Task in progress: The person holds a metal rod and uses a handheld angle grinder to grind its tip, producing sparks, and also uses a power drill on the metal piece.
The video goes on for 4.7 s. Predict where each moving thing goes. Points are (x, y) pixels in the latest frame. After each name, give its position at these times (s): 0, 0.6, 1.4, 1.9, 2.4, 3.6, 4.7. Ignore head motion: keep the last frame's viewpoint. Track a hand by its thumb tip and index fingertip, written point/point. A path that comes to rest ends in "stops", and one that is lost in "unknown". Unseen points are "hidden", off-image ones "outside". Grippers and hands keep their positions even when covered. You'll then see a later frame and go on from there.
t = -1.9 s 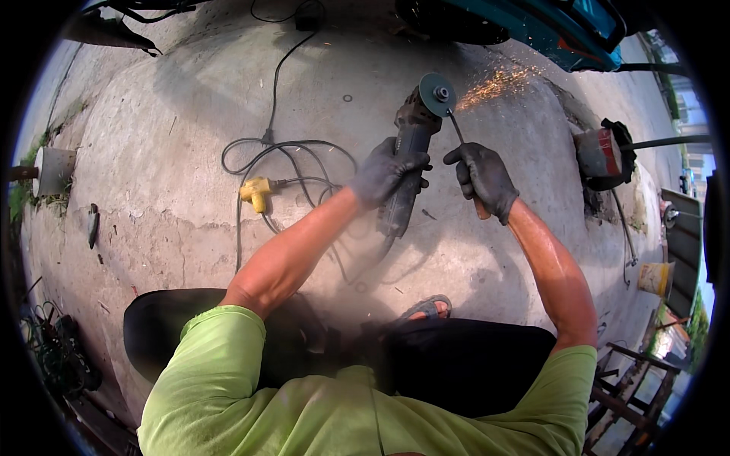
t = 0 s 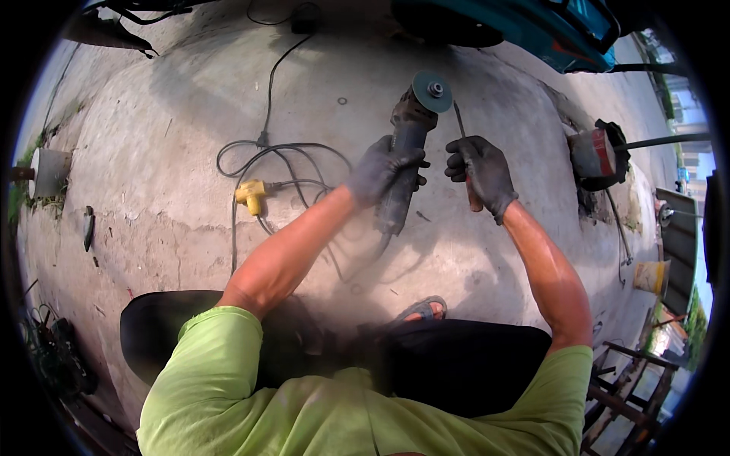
right hand: (465, 143)/(451, 149) (459, 147)/(449, 156) (455, 153)/(446, 163) (454, 153)/(444, 164) (453, 155)/(443, 164) (463, 145)/(451, 153) (458, 150)/(446, 161)

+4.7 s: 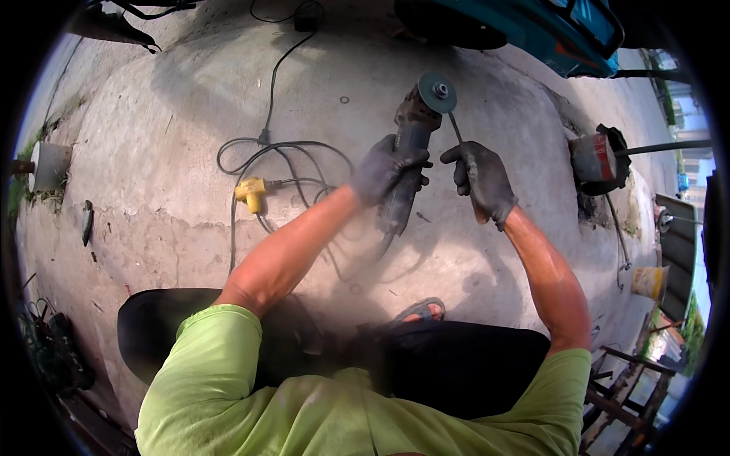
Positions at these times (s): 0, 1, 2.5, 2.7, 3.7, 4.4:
right hand: (460, 151)/(448, 162) (462, 148)/(451, 156) (465, 139)/(441, 156) (467, 137)/(440, 155) (461, 142)/(447, 154) (463, 144)/(453, 161)

